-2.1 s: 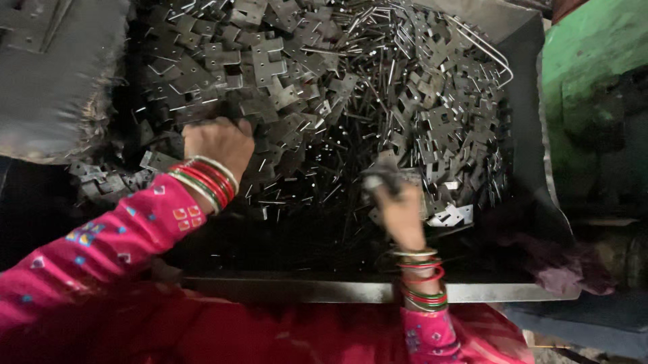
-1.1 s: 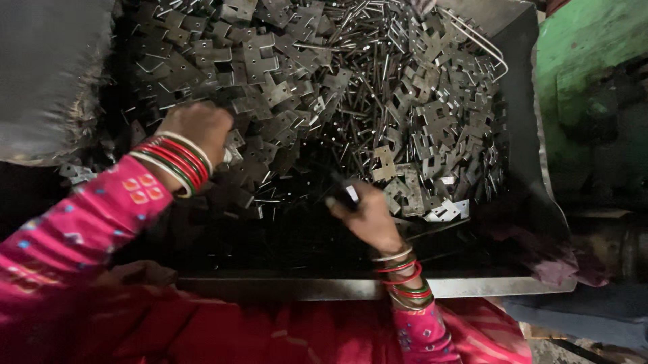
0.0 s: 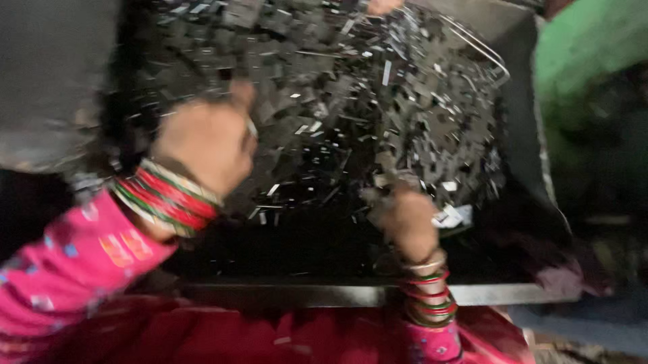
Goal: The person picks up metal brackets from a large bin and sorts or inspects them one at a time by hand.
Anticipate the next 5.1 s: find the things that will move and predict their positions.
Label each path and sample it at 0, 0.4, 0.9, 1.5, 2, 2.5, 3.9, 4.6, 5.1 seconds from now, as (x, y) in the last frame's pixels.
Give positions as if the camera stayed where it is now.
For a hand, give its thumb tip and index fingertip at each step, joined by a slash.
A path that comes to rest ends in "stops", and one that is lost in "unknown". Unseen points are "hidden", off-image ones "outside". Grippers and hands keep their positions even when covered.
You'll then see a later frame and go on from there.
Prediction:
notched metal hinge plate: (390, 197) (393, 208) (425, 181) (311, 211) (312, 210) (362, 189) (104, 20) outside hidden
metal hinge plate with bent tabs: hidden hidden hidden (251, 155) (287, 155) (289, 143) (64, 9) outside hidden
notched metal hinge plate: hidden hidden hidden hidden hidden hidden (412, 167) (391, 184) (429, 179)
left hand: (243, 141)/(237, 91) (8, 25)/outside (258, 183)/(249, 176) (250, 176)/(253, 152) (289, 168)/(278, 144) (285, 131)/(287, 128) (87, 56)/(74, 43) (253, 181)/(247, 178) (257, 181)/(243, 152)
right hand: (375, 203)/(392, 180) (410, 206)/(426, 192) (451, 172)/(444, 165) (317, 219)/(321, 214) (308, 226)/(317, 214) (372, 182)/(360, 171) (409, 163)/(410, 156) (367, 191)/(375, 182) (451, 165)/(438, 157)

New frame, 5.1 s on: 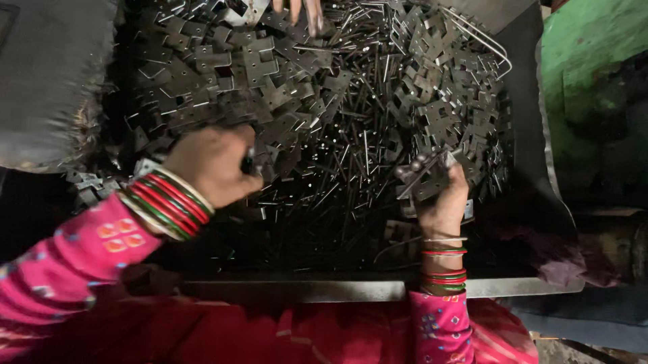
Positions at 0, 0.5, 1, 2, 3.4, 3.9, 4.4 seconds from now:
notched metal hinge plate: (427, 176) (388, 192) (337, 193) (27, 23) (63, 55) hidden hidden
metal hinge plate with bent tabs: (258, 162) (246, 151) (306, 197) outside hidden hidden hidden
notched metal hinge plate: hidden hidden hidden (420, 185) (286, 211) (391, 191) (362, 187)
metal hinge plate with bent tabs: hidden hidden hidden hidden (259, 200) (261, 154) (303, 185)
left hand: (255, 182)/(240, 154) (231, 103)/(230, 95) (314, 219)/(313, 176) (42, 42)/outside (264, 224)/(258, 203) (261, 133)/(269, 121) (291, 190)/(292, 161)
right hand: (451, 160)/(437, 153) (379, 182)/(374, 162) (323, 202)/(326, 176) (406, 180)/(415, 172) (306, 222)/(297, 200) (389, 171)/(377, 165) (346, 200)/(353, 171)

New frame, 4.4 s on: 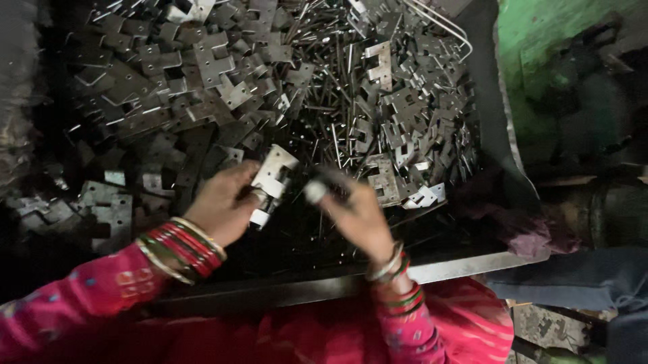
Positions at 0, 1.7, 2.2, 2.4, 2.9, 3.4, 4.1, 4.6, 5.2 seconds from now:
notched metal hinge plate: (332, 182) outside stops
metal hinge plate with bent tabs: (271, 185) outside outside outside hidden hidden hidden hidden hidden
notched metal hinge plate: hidden (350, 205) (297, 218) (303, 212) (327, 189) (377, 160) (321, 189) (60, 78) outside
metal hinge plate with bent tabs: hidden hidden hidden (216, 162) (219, 178) (227, 184) (258, 173) (36, 75) outside
right hand: (316, 197)/(321, 167) (377, 172)/(376, 174) (312, 191)/(329, 185) (288, 207)/(318, 197) (355, 169)/(347, 159) (379, 146)/(372, 142) (335, 175)/(320, 169) (296, 215)/(313, 196) (317, 205)/(316, 192)

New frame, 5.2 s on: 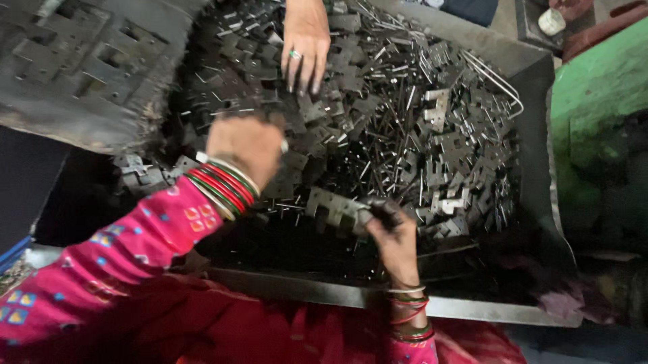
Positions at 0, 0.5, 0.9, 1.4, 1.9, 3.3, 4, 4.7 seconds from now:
notched metal hinge plate: (383, 214) (457, 221) (330, 200) (369, 189) (347, 202) hidden hidden hidden
metal hinge plate with bent tabs: hidden (278, 151) (299, 159) (292, 171) (335, 203) hidden hidden hidden
notched metal hinge plate: (334, 209) (334, 209) (334, 209) (334, 209) hidden (425, 210) (384, 215) (371, 207)
metal hinge plate with bent tabs: hidden hidden hidden hidden hidden (263, 161) (298, 138) (325, 192)
left hand: (267, 145)/(260, 145) (279, 196)/(291, 167) (321, 183)/(300, 149) (305, 160)/(310, 151) (339, 224)/(336, 185) (272, 204)/(271, 192) (279, 106)/(294, 120) (325, 209)/(321, 184)
right hand: (363, 218)/(365, 206) (490, 204)/(469, 190) (325, 209)/(340, 204) (392, 193)/(395, 182) (363, 203)/(347, 203) (420, 213)/(407, 196) (377, 220)/(379, 205) (355, 224)/(353, 205)

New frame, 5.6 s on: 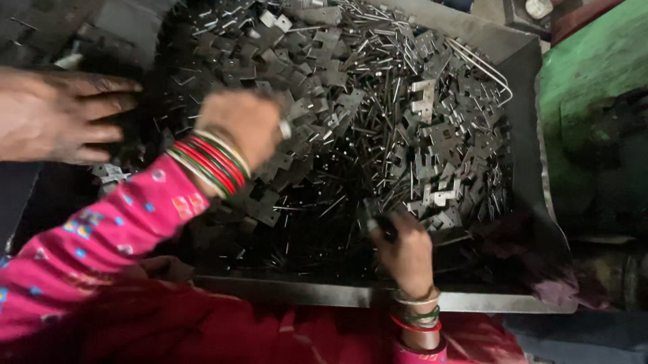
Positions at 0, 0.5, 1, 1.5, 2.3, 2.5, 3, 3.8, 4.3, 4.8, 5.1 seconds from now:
notched metal hinge plate: (380, 220) (443, 225) (308, 208) (299, 211) (346, 205) (321, 165) (140, 38) (73, 61) stops
metal hinge plate with bent tabs: hidden (273, 162) (294, 165) (292, 164) (333, 209) (301, 165) (110, 34) (39, 56) (39, 56) hidden hidden
notched metal hinge plate: hidden (373, 220) (373, 220) (373, 220) (373, 220) (365, 219) (380, 214) (427, 226) (293, 214) (338, 213) (392, 223)
metal hinge plate with bent tabs: hidden hidden hidden hidden hidden hidden hidden hidden (272, 132) (253, 119) (276, 153)
left hand: (267, 127)/(262, 117) (274, 202)/(282, 188) (281, 149)/(272, 141) (292, 155)/(296, 139) (337, 234)/(328, 204) (307, 187)/(305, 162) (133, 81)/(125, 63) (287, 170)/(289, 160) (289, 172)/(291, 142) (266, 156)/(252, 125) (249, 150)/(251, 129)
right hand: (377, 223)/(389, 215) (479, 210)/(440, 197) (312, 216)/(310, 206) (304, 214)/(304, 207) (356, 213)/(346, 204) (335, 227)/(350, 213) (366, 212)/(376, 207) (463, 206)/(423, 193) (286, 222)/(300, 218) (320, 221)/(326, 207) (408, 204)/(393, 198)

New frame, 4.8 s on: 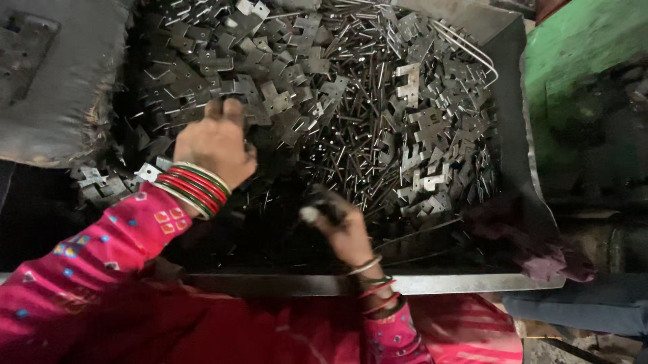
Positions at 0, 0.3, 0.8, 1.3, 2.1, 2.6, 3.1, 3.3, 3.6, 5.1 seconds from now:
maroon rag: (552, 261) (552, 261) (552, 261) (552, 261) (552, 261) (552, 261) (503, 221) (568, 225) (564, 235) (546, 231)
U-shaped bent metal wire: (415, 243) (415, 243) (415, 243) (398, 251) (410, 230) (404, 206) (430, 216) (453, 219) (560, 234) (512, 211)
notched metal hinge plate: (324, 205) (380, 212) (309, 194) (52, 17) hidden hidden hidden hidden hidden hidden
metal hinge plate with bent tabs: (231, 113) (257, 147) (290, 201) (27, 7) hidden hidden hidden hidden hidden hidden
left hand: (247, 151)/(230, 119) (229, 146)/(231, 124) (295, 216)/(288, 187) (56, 40)/(28, 15) (324, 204)/(321, 192) (286, 182)/(296, 186) (295, 229)/(311, 198) (318, 223)/(321, 209) (401, 217)/(408, 196) (449, 198)/(469, 187)
right hand: (307, 214)/(313, 199) (395, 192)/(380, 186) (313, 199)/(309, 180) (389, 240)/(395, 212) (385, 237)/(376, 213) (361, 248)/(366, 217) (512, 250)/(521, 241) (561, 253)/(585, 258) (562, 259)/(581, 260) (549, 251)/(572, 255)

